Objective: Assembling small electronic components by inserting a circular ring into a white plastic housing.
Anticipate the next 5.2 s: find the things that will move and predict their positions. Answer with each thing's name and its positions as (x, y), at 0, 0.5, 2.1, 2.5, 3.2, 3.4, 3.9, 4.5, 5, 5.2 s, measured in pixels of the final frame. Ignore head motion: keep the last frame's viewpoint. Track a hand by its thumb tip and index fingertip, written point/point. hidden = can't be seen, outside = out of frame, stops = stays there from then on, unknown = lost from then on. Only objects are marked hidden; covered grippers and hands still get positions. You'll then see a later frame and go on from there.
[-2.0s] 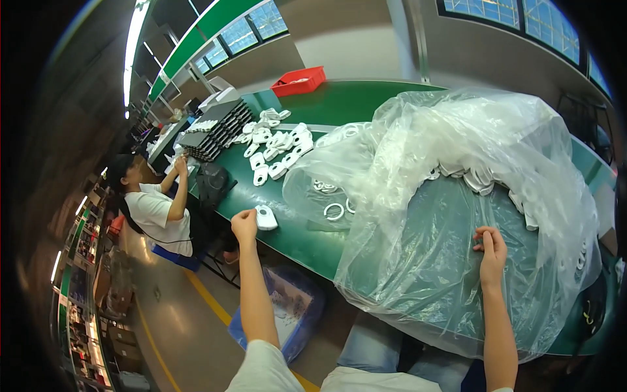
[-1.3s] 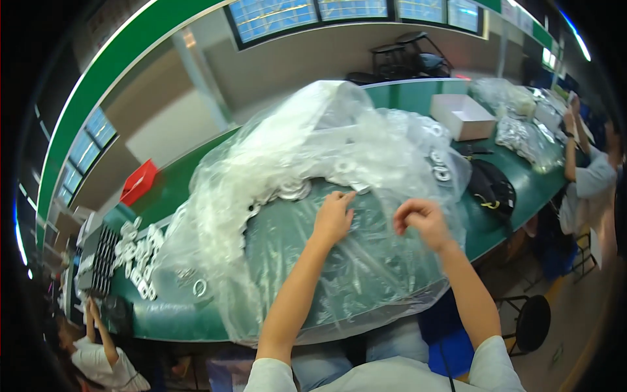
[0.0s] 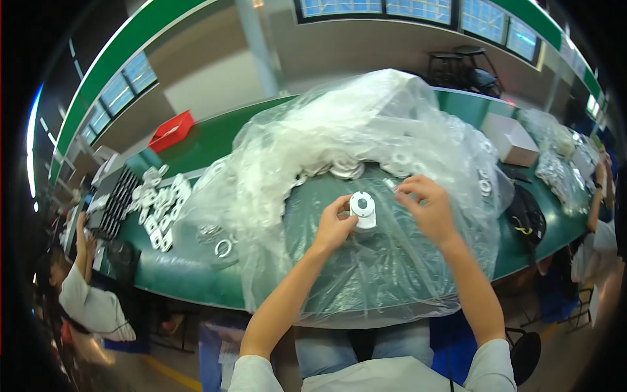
white plastic housing: (362, 210) (339, 218) (339, 221) (347, 231) (340, 222) (338, 220) (346, 221) (345, 223) stops
round white plastic insert: (391, 185) (340, 207) (339, 211) (349, 223) (340, 215) stops
white plastic split ring: (223, 248) (223, 248) (223, 248) (223, 248) (223, 248) (223, 248) (223, 248) (215, 243) (275, 213) (303, 182)
left hand: (356, 216)/(356, 195) (329, 218)/(329, 202) (329, 220)/(328, 206) (339, 229)/(340, 212) (328, 224)/(330, 213) (325, 223)/(326, 212) (356, 241)/(348, 220) (219, 251)/(215, 249) (264, 220)/(264, 211) (294, 190)/(289, 175)
right hand: (398, 198)/(398, 191) (358, 203)/(353, 203) (357, 206)/(344, 211) (347, 222)/(339, 223) (352, 225)/(337, 216) (350, 219)/(337, 215) (353, 214)/(341, 217) (357, 207)/(336, 214) (345, 217)/(334, 217) (345, 218)/(335, 217)

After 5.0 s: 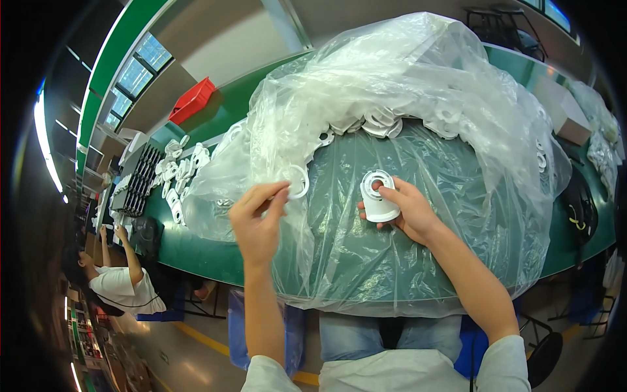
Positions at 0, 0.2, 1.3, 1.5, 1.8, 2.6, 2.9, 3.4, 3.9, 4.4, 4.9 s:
white plastic housing: (379, 197) (379, 196) (378, 197) (378, 199) (380, 197) (387, 195) (390, 199) (388, 199) (386, 190) (388, 192) (387, 209)
white plastic split ring: (295, 181) (330, 143) (376, 183) (376, 185) (378, 183) (384, 183) (388, 186) (385, 187) (381, 178) (384, 185) (382, 198)
left hand: (282, 190)/(281, 179) (318, 153)/(312, 136) (363, 179)/(364, 173) (362, 180)/(364, 172) (363, 181)/(365, 175) (370, 189)/(371, 180) (373, 187)/(374, 180) (372, 186)/(374, 182) (364, 178)/(367, 174) (366, 183)/(369, 169) (369, 195)/(372, 184)
right hand: (382, 186)/(369, 184) (382, 186)/(370, 185) (378, 194)/(369, 181) (378, 197)/(369, 181) (379, 197)/(370, 179) (393, 177)/(382, 179) (396, 177)/(385, 182) (393, 183)/(383, 185) (391, 181)/(378, 181) (395, 178)/(383, 187) (390, 187)/(383, 203)

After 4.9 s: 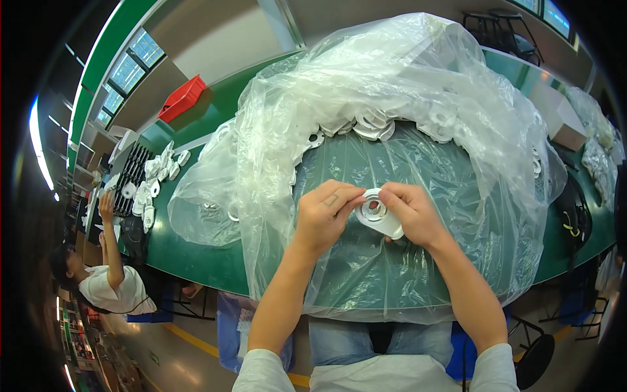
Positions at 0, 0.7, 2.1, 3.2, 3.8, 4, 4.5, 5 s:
white plastic housing: (378, 215) (380, 204) (377, 201) (375, 198) (314, 203) (191, 249) (156, 220) (156, 220)
white plastic split ring: (373, 204) hidden (373, 189) (372, 189) hidden hidden hidden hidden
left hand: (359, 200)/(362, 189) (366, 204)/(370, 193) (370, 204)/(366, 183) (373, 205)/(375, 189) (312, 207)/(304, 192) (193, 251)/(185, 248) (258, 175)/(256, 159) (346, 102)/(340, 98)
right hand: (381, 192)/(374, 208) (384, 207)/(380, 198) (390, 182)/(375, 186) (379, 203)/(373, 185) (391, 189)/(378, 179) (393, 190)/(383, 183) (384, 213)/(373, 208) (447, 202)/(437, 195)

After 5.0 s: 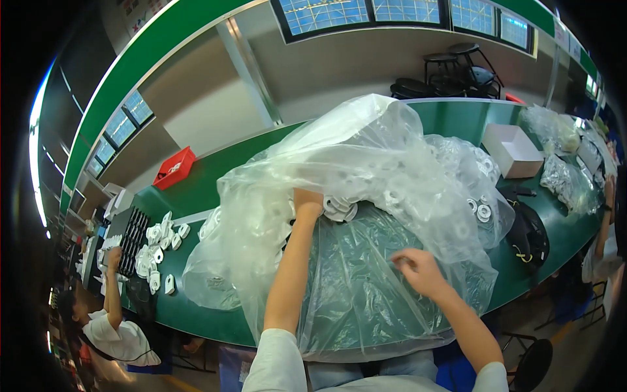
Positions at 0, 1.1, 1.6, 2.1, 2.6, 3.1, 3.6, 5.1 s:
pile of white plastic housings: (338, 206) (356, 231) stops
white plastic housing: hidden hidden (325, 218) (350, 279) (325, 298) (337, 310) (332, 315) (338, 320)
round white plastic insert: (483, 212) (483, 212) (485, 212) (462, 226) (359, 278) (343, 303) (336, 307) (334, 311)
left hand: (322, 183)/(317, 179) (327, 238)/(332, 220) (314, 226)/(312, 224) (343, 286)/(337, 261) (331, 305)/(327, 290) (338, 323)/(328, 296) (339, 325)/(317, 303) (230, 290)/(229, 285)
right hand: (405, 262)/(397, 257) (375, 243)/(372, 228) (487, 213)/(486, 209) (469, 226)/(464, 225) (366, 277)/(362, 272) (351, 296)/(348, 290) (343, 303)/(341, 293) (339, 312)/(332, 307)

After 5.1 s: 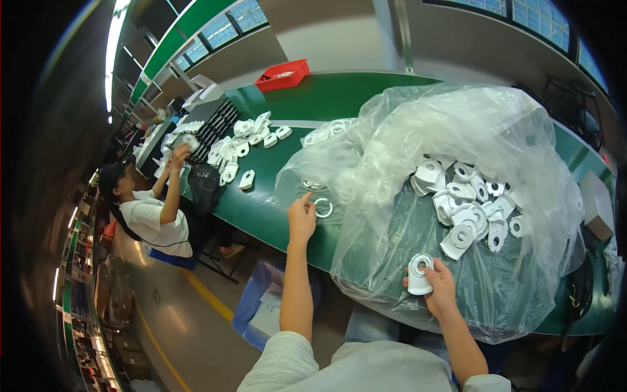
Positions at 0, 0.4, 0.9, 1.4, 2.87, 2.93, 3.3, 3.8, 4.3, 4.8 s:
white plastic split ring: (322, 208) (338, 220) (415, 252) (416, 259) (415, 271) (416, 271) (417, 271) (416, 273) (416, 282) (416, 278)
white plastic housing: (420, 274) (424, 267) (424, 268) (423, 268) (422, 276) (424, 276) (425, 279) (425, 277) (427, 285) (438, 290)
left hand: (315, 205)/(315, 200) (329, 223)/(329, 218) (404, 254)/(404, 247) (406, 262)/(406, 254) (405, 270)/(406, 264) (406, 270)/(407, 264) (407, 270)/(410, 261) (403, 270)/(405, 259) (408, 277)/(411, 269) (410, 295)/(416, 288)
right hand: (426, 267)/(420, 260) (427, 265)/(418, 257) (433, 260)/(419, 254) (416, 273)/(417, 255) (425, 270)/(417, 266) (425, 271)/(418, 268) (428, 268)/(417, 268) (427, 271)/(415, 270) (421, 277)/(413, 285) (422, 299)/(424, 289)

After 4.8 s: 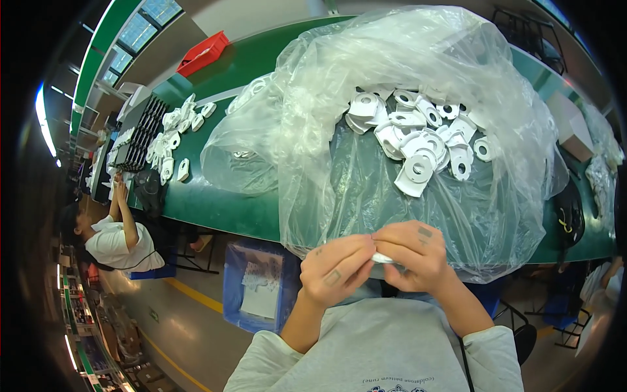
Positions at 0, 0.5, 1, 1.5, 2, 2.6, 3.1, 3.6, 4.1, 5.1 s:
white plastic housing: (381, 258) (370, 238) (380, 231) (352, 236) (195, 164) stops
white plastic housing: (413, 175) (413, 175) (413, 175) (413, 175) (413, 175) (405, 172) (413, 198) (410, 216) (400, 212) (400, 210)
round white plastic insert: hidden hidden hidden hidden hidden (537, 167) (557, 158) (411, 203) (402, 201) (400, 199)
left hand: (369, 253)/(371, 245) (371, 242)/(365, 225) (367, 231)/(365, 209) (342, 237)/(339, 223) (190, 184)/(179, 181) (407, 186)/(398, 166) (401, 204)/(401, 169) (398, 211)/(406, 197) (373, 206)/(373, 191) (256, 172)/(257, 168)
right hand: (384, 255)/(382, 243) (382, 237)/(377, 238) (384, 232)/(372, 219) (383, 247)/(376, 221) (459, 222)/(451, 215) (541, 171)/(540, 164) (548, 163)/(549, 160) (415, 220)/(415, 213) (406, 204)/(395, 195) (406, 199)/(393, 194)

